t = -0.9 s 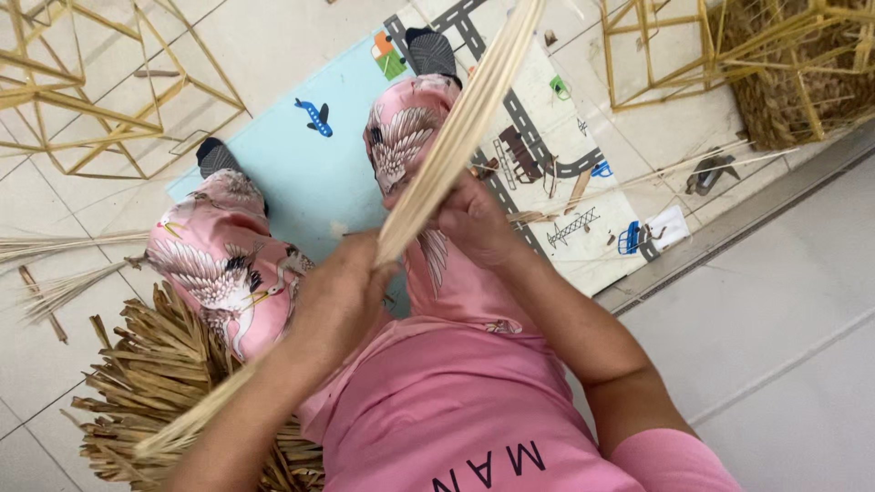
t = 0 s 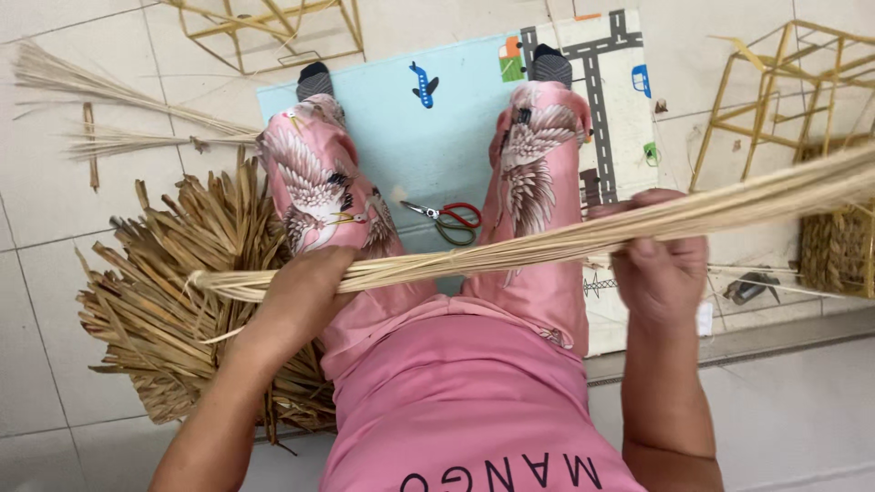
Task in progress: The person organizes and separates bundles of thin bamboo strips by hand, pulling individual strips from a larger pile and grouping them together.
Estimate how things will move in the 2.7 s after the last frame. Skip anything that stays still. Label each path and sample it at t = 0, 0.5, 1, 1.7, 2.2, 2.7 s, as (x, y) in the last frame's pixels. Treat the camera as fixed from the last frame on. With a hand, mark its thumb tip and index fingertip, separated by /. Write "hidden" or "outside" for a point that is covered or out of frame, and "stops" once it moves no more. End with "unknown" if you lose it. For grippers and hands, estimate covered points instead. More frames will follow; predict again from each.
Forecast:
long tied bundle of pale bamboo strips: (513, 253) (503, 248) (466, 233) (453, 242) (445, 223) (455, 222)
left hand: (354, 291)/(354, 266) (477, 249)/(476, 238) (234, 230)/(251, 213) (108, 238)/(111, 242) (377, 283)/(371, 263) (386, 234)/(388, 204)
right hand: (640, 234)/(641, 198) (545, 260)/(550, 234) (511, 236)/(509, 221) (477, 245)/(462, 225) (423, 236)/(412, 195) (494, 233)/(481, 207)

